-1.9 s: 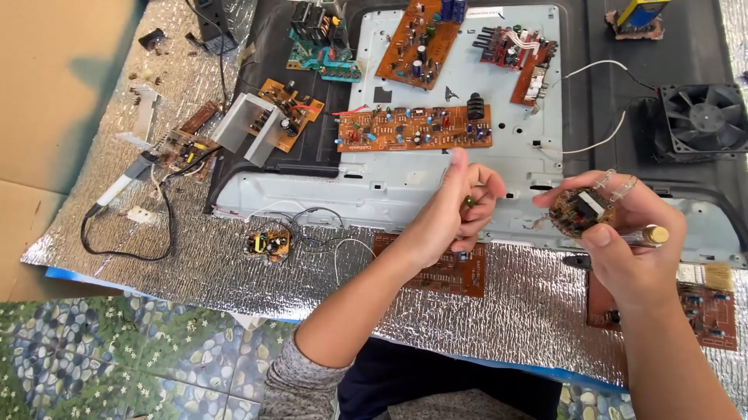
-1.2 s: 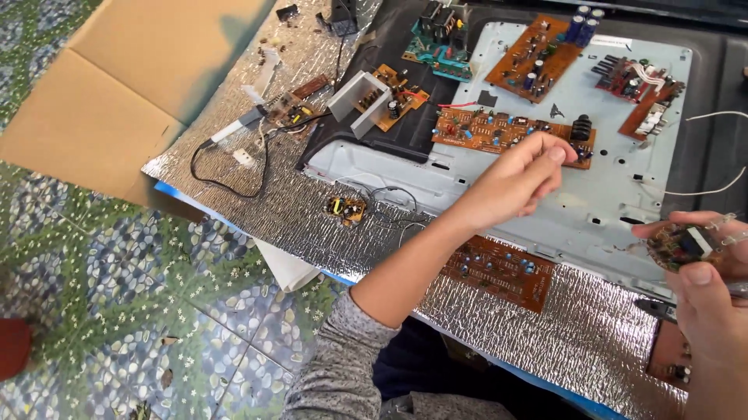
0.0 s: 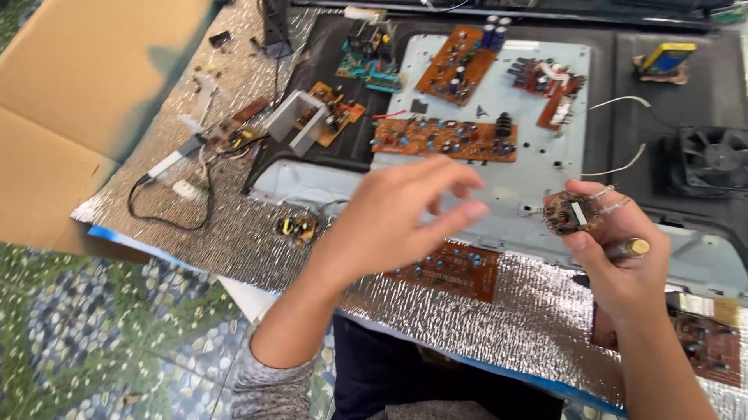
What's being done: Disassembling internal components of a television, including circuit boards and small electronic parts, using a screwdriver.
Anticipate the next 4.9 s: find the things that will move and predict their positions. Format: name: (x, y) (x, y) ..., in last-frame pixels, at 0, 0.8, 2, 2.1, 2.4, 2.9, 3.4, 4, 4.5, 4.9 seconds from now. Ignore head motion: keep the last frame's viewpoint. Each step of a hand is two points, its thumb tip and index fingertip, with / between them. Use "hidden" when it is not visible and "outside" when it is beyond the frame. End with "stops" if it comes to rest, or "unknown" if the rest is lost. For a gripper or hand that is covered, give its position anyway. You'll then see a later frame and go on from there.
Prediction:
small round circuit board: (570, 213) (580, 221) (608, 244) (588, 244) (568, 243) (564, 239) (565, 232) (556, 237) (547, 236) (547, 232)
screwdriver with brass-capped handle: (626, 249) (627, 266) (670, 279) (649, 278) (621, 281) (605, 278) (607, 269) (600, 276) (590, 277) (587, 275)
left hand: (478, 205)/(478, 185) (543, 220)/(547, 210) (489, 192)/(508, 197) (523, 215)/(536, 216) (541, 245)/(548, 225) (528, 235)/(534, 225) (525, 227)/(533, 218) (527, 237)/(531, 224) (521, 231)/(525, 216) (519, 227)/(520, 217)
right hand: (570, 241)/(578, 186) (571, 251)/(580, 202) (622, 275)/(620, 231) (594, 271)/(594, 232) (563, 270)/(566, 221) (559, 266)/(559, 217) (561, 256)/(560, 212) (556, 269)/(550, 218) (548, 262)/(544, 214) (550, 259)/(548, 212)

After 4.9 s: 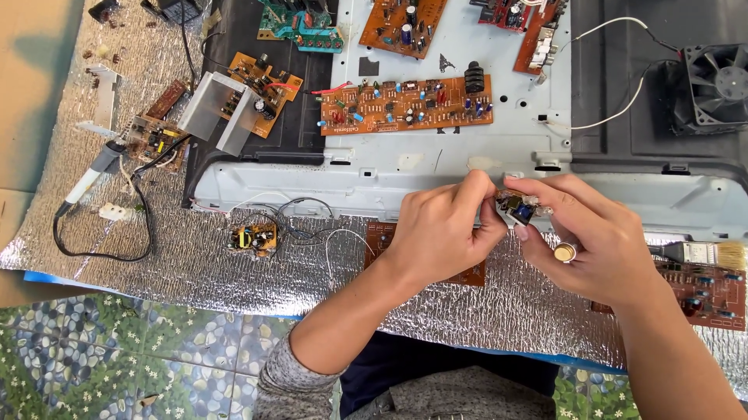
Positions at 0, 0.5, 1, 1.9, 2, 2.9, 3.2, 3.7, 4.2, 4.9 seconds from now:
small round circuit board: (517, 208) (529, 188) (528, 199) (521, 208) (521, 208) (526, 210) (533, 202) (531, 197) (534, 208) (550, 220)
screwdriver with brass-capped handle: (563, 251) (593, 232) (588, 236) (578, 238) (577, 238) (579, 246) (586, 233) (574, 219) (593, 233) (627, 236)
left hand: (485, 206)/(484, 197) (492, 209)/(488, 203) (497, 203)/(503, 178) (502, 201)/(492, 182) (507, 201)/(492, 185) (492, 200)/(494, 201) (498, 200)/(503, 195) (499, 200)/(501, 195) (500, 204)/(507, 204) (495, 200)/(467, 227)
right hand: (523, 233)/(515, 184) (544, 209)/(547, 171) (529, 221)/(533, 187) (518, 229)/(539, 201) (518, 227)/(538, 201) (529, 229)/(540, 194) (534, 218)/(547, 187) (526, 214)/(537, 194) (535, 233)/(542, 198) (563, 236)/(562, 204)

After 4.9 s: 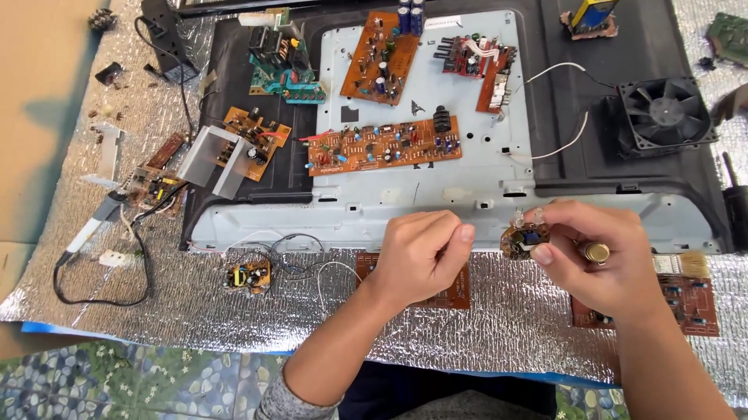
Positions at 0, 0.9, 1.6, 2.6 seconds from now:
small round circuit board: (524, 240) (505, 236) (515, 213) (509, 219)
screwdriver with brass-capped handle: (591, 251) (563, 244) (590, 234) (579, 242)
left hand: (468, 225)/(447, 251) (161, 150)/(53, 196) (496, 240)/(486, 183) (481, 217)/(487, 202)
right hand: (537, 255)/(532, 225) (514, 243)/(508, 213) (527, 230)/(526, 177) (521, 238)/(516, 222)

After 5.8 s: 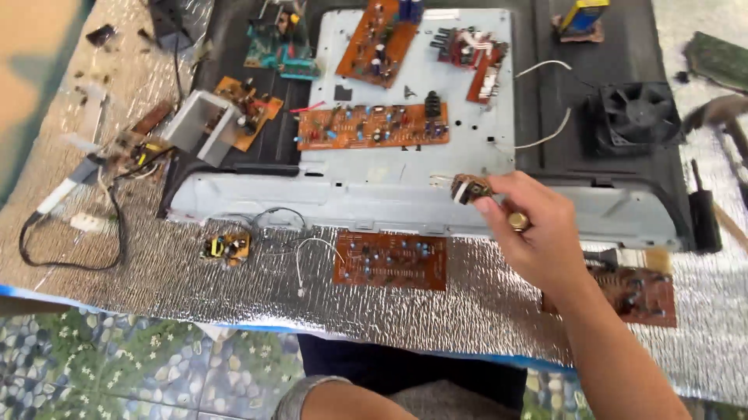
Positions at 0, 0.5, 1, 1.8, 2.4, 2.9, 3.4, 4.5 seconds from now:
small round circuit board: (470, 189) (466, 178) (465, 183) (463, 169) (497, 161) (465, 172) (477, 170) (468, 193)
screwdriver with brass-capped handle: (515, 219) (511, 204) (509, 213) (509, 199) (539, 195) (511, 202) (539, 190) (525, 230)
right hand: (485, 192)/(477, 182) (481, 183)/(470, 176) (475, 198)/(475, 182) (474, 189)/(477, 172) (511, 171)/(508, 155) (483, 181)/(474, 174) (503, 170)/(482, 172) (488, 201)/(485, 184)

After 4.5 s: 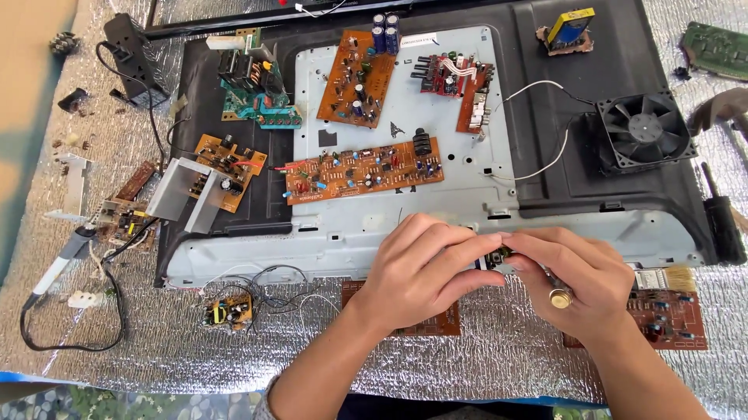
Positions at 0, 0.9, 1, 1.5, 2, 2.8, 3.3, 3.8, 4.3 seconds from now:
small round circuit board: (493, 255) (483, 242) (483, 243) (486, 249) (487, 245) (481, 240) (494, 250) stops
screwdriver with brass-capped handle: (557, 292) (546, 292) (548, 292) (570, 290) (574, 286) (562, 289) (590, 274) (579, 277) (569, 275)
left hand: (501, 281)/(497, 240) (480, 257)/(477, 224) (481, 257)/(476, 224) (482, 262)/(479, 230) (483, 261)/(481, 231) (481, 256)/(476, 226) (493, 270)/(492, 238) (496, 274)/(494, 240) (487, 261)/(484, 234)
right hand: (513, 257)/(510, 242) (491, 272)/(500, 242) (491, 273)/(502, 245) (506, 276)/(521, 242) (506, 276)/(529, 244) (505, 262)/(515, 234) (527, 262)/(525, 254) (527, 258)/(525, 257) (521, 260)/(515, 262)

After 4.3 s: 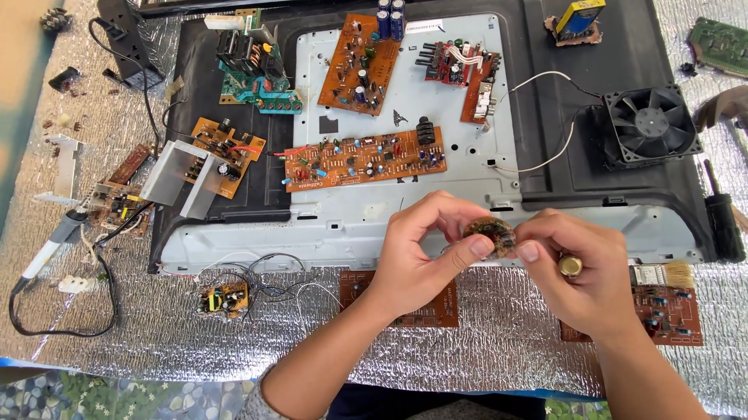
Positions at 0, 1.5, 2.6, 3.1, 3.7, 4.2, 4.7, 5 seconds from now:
small round circuit board: (491, 237) (514, 282) (512, 290) (512, 287) stops
screwdriver with brass-capped handle: (568, 264) (663, 253) (560, 357) (544, 353) (554, 319) (551, 352) (547, 357) (559, 344)
left hand: (489, 249)/(486, 221) (521, 302)/(520, 272) (513, 292)/(503, 279) (510, 293)/(506, 278) (503, 295)/(499, 280) (511, 289)/(503, 281) (509, 289)/(503, 280) (509, 293)/(509, 273)
right hand: (520, 249)/(515, 250) (722, 238)/(681, 249) (582, 363)/(583, 382) (562, 357)/(566, 381) (573, 305)/(568, 343) (579, 356)/(565, 380) (576, 358)/(561, 379) (592, 333)/(565, 358)

